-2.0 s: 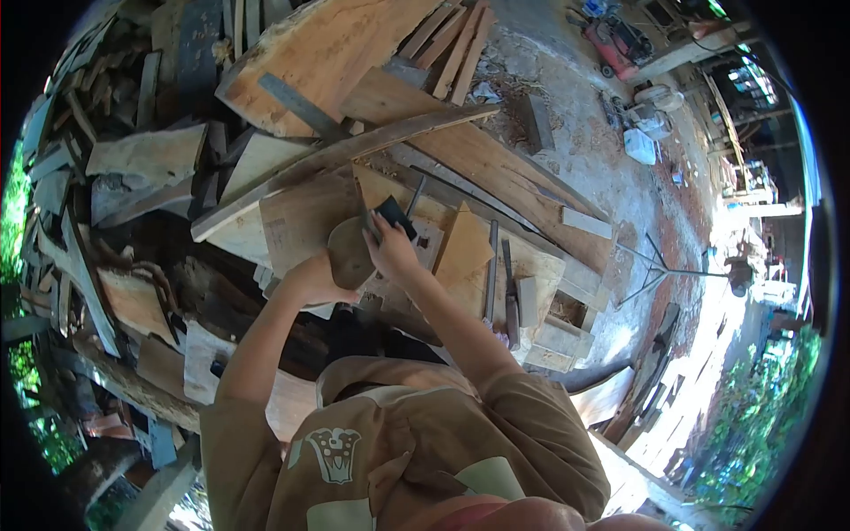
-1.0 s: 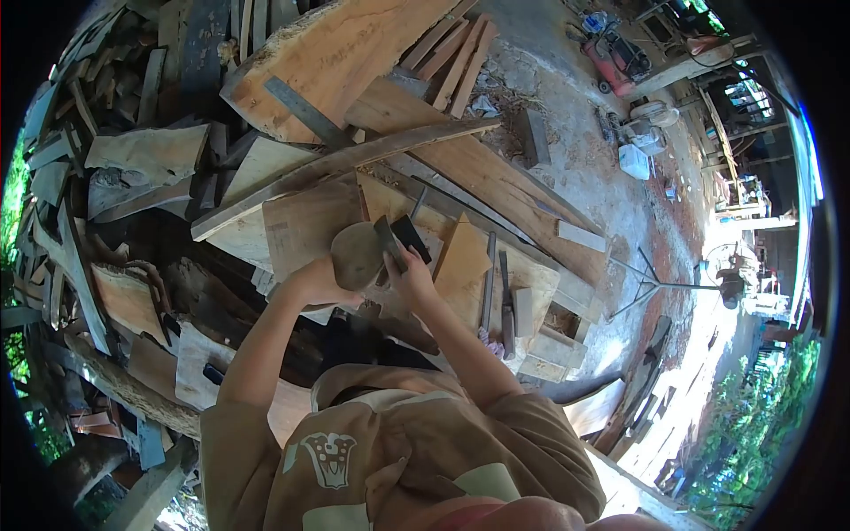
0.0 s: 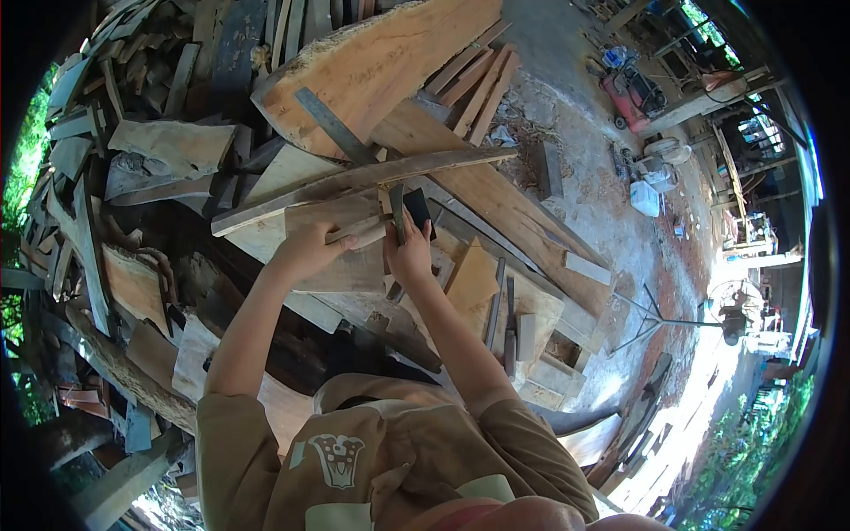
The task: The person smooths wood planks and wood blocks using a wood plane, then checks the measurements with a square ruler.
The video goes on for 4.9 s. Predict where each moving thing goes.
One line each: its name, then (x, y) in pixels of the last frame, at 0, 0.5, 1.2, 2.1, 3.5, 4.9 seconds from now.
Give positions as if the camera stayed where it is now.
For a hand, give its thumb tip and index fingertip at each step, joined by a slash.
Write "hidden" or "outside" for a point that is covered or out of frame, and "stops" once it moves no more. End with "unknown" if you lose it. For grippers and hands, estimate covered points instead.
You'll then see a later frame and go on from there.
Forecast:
rounded wooden paddle-shaped board: (352, 231) (360, 240) (343, 251) (340, 240) (348, 249) (336, 249)
dark sanding block: (410, 212) (393, 214) (354, 218) (384, 208) (379, 239) (364, 239)
left hand: (357, 242)/(336, 235) (362, 249)/(348, 256) (361, 243)/(353, 254) (344, 247)/(340, 259) (348, 276)/(311, 247) (347, 272)/(316, 245)
right hand: (389, 227)/(398, 205) (381, 229)/(378, 223) (354, 241)/(350, 235) (372, 231)/(374, 228) (371, 256)/(378, 263) (378, 239)/(366, 240)

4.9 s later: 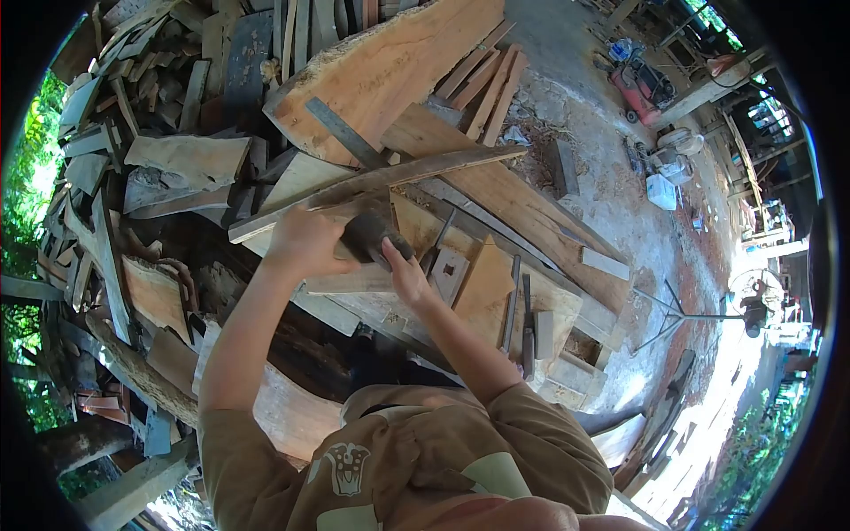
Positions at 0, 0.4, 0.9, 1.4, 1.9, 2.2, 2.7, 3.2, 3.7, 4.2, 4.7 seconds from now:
rounded wooden paddle-shaped board: (345, 248) (340, 243) (343, 237) (348, 247) (355, 253) (354, 256) (353, 245) (348, 249) (351, 259) (349, 234) (354, 230)
dark sanding block: (375, 239) (378, 239) (379, 242) (381, 240) (387, 234) (392, 242) (391, 236) (394, 246) (381, 250) (373, 243) (377, 215)
left hand: (356, 269)/(326, 244) (348, 264)/(327, 223) (349, 258)/(328, 221) (354, 264)/(334, 225) (356, 268)/(335, 228) (354, 266)/(334, 233) (355, 257)/(332, 227) (353, 257)/(332, 232) (346, 178)/(334, 156) (322, 161)/(328, 152) (334, 153)/(338, 143)
right hand: (387, 238)/(377, 240) (380, 249)/(379, 251) (378, 253)/(378, 253) (380, 250)/(381, 248) (383, 246)/(383, 252) (391, 249)/(388, 252) (387, 246)/(384, 249) (389, 255)/(390, 268) (370, 263)/(373, 271) (367, 255)/(367, 266) (366, 229)/(362, 236)

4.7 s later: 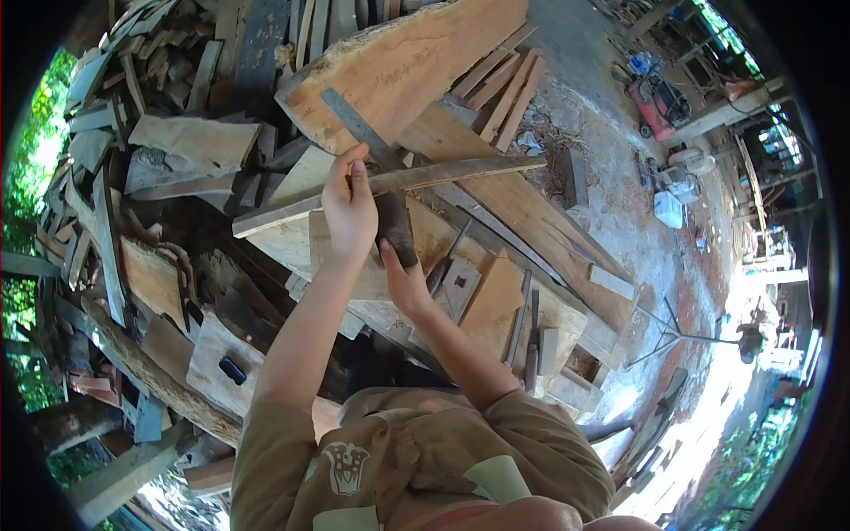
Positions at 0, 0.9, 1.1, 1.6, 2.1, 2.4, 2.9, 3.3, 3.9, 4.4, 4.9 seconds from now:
rounded wooden paddle-shaped board: (373, 247) (355, 259) (355, 267) (358, 287) (345, 261) (345, 265) (356, 267) (374, 267) (356, 261) (360, 264) (345, 178)
dark sanding block: (394, 227) (376, 227) (382, 226) (393, 234) (392, 222) (373, 233) (385, 221) (396, 223) (372, 216) (375, 223) (385, 202)
left hand: (356, 161)/(362, 150) (320, 178)/(327, 165) (332, 186)/(337, 172) (350, 205)/(343, 185) (356, 188)/(333, 201) (360, 186)/(341, 196) (366, 179)/(356, 181) (373, 174)/(365, 180) (350, 187)/(339, 197) (358, 201)/(345, 210) (373, 191)/(358, 196)
right hand: (383, 243)/(377, 248) (366, 245)/(363, 239) (369, 243)/(369, 240) (384, 257)/(388, 259) (393, 231)/(392, 235) (371, 238)/(363, 231) (372, 224)/(365, 217) (383, 224)/(372, 220) (362, 225)/(357, 225) (355, 231)/(349, 224) (404, 190)/(379, 190)

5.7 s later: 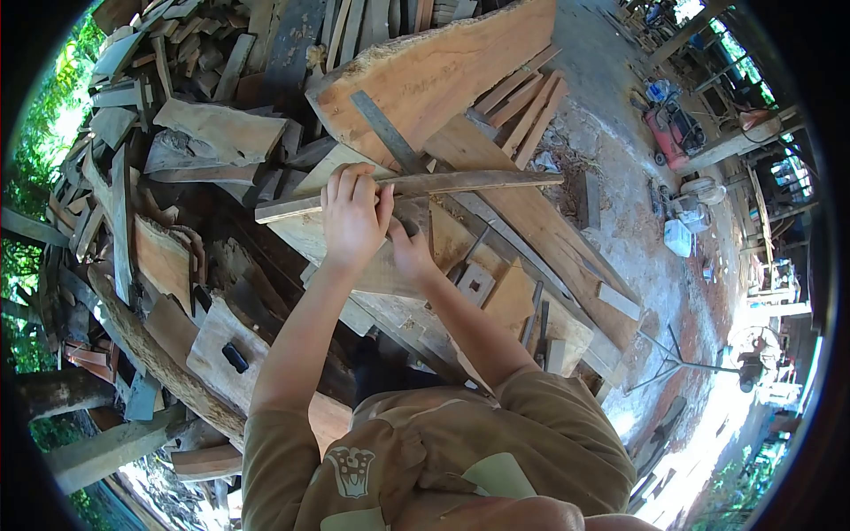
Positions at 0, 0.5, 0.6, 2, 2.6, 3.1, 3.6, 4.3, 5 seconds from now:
rounded wooden paddle-shaped board: (361, 175) (362, 187) (369, 200) (340, 186) (381, 195) (389, 194) (399, 212) (404, 229) (395, 219)
dark sanding block: (404, 216) (398, 232) (399, 232) (372, 209) (422, 211) (424, 217) (422, 225) (419, 235) (427, 208)
left hand: (384, 188)/(373, 192) (383, 200)/(374, 203) (385, 202)/(373, 203) (358, 206)/(365, 172) (408, 226)/(425, 171) (416, 225)/(430, 172) (464, 238)/(482, 202) (396, 204)/(382, 197) (382, 227)/(374, 211)
right hand: (387, 219)/(380, 218) (382, 235)/(378, 229) (382, 236)/(378, 227) (375, 215)/(369, 213) (413, 211)/(400, 208) (418, 219)/(410, 212) (416, 236)/(409, 229) (411, 245)/(412, 252) (424, 230)/(418, 237)

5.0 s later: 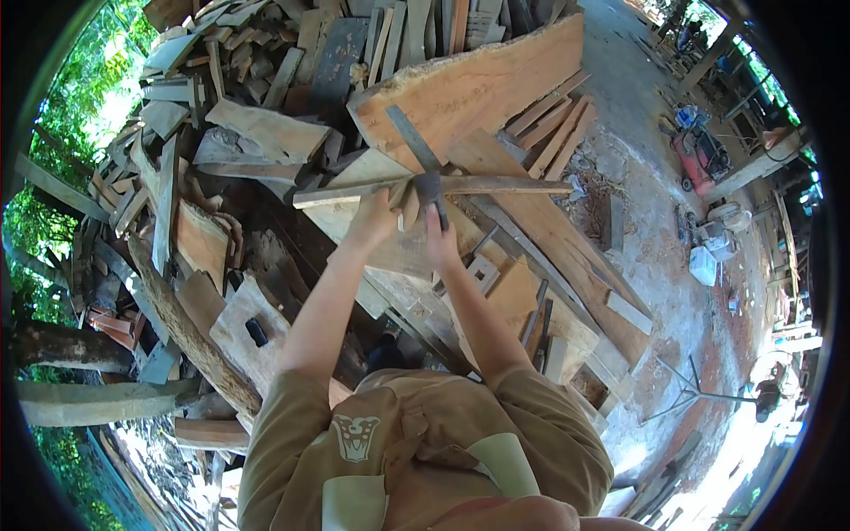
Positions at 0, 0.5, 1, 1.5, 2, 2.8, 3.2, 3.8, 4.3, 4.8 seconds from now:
rounded wooden paddle-shaped board: (404, 203) (406, 201) (420, 200) (427, 192) (432, 187) (415, 188) (412, 191) (414, 198) (407, 194) (397, 198)
dark sanding block: (430, 195) (430, 186) (435, 182) (446, 168) (448, 172) (445, 181) (426, 162) (439, 181) (416, 163) (427, 170)
left hand: (393, 208)/(387, 196) (405, 203)/(394, 196) (415, 199)/(411, 200) (415, 203)/(414, 201) (422, 200)/(422, 201) (409, 198)/(402, 189) (406, 195)/(401, 188) (404, 208)/(400, 198) (401, 200)/(393, 195) (390, 206)/(381, 203)
right hand: (426, 211)/(423, 220) (424, 194)/(420, 210) (432, 198)/(429, 204) (441, 173)/(444, 181) (445, 182)/(445, 187) (444, 181)/(444, 191) (430, 173)/(431, 178) (446, 178)/(443, 181) (419, 173)/(420, 176) (426, 176)/(424, 175)

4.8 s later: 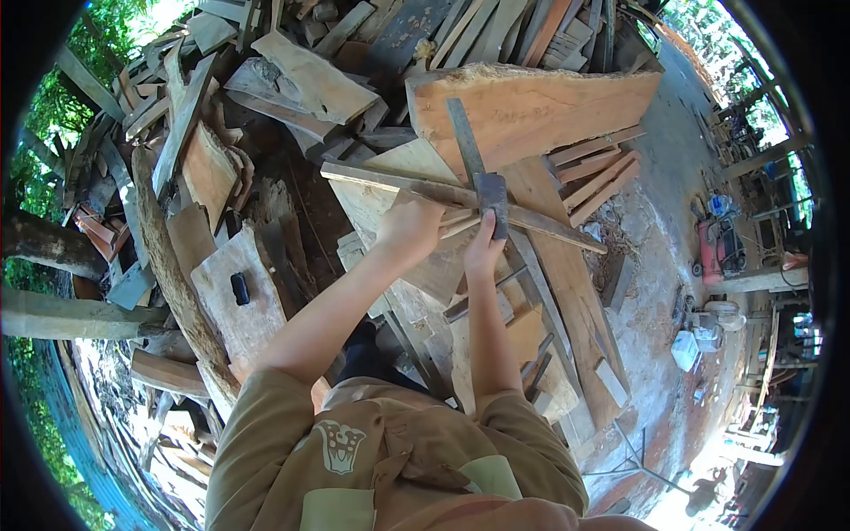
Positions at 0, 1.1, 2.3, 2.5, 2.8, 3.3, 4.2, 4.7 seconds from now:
rounded wooden paddle-shaped board: (452, 223) (421, 242) (441, 233) (439, 234) (444, 237) (444, 237) (444, 238) (451, 230)
dark sanding block: (491, 202) (465, 205) (466, 214) (459, 212) (466, 208) (458, 206) (476, 218) (470, 212)
left hand: (441, 231)/(431, 221) (412, 267)/(399, 235) (439, 241)/(429, 237) (437, 242)/(427, 240) (439, 248)/(430, 245) (441, 250)/(433, 245) (442, 253)/(436, 246) (444, 236)/(440, 233)
right hand: (490, 210)/(485, 204) (469, 206)/(472, 210) (458, 228)/(460, 227) (457, 225)/(457, 224) (463, 221)/(465, 227) (458, 211)/(458, 218) (476, 227)/(478, 228) (472, 222)/(472, 226)

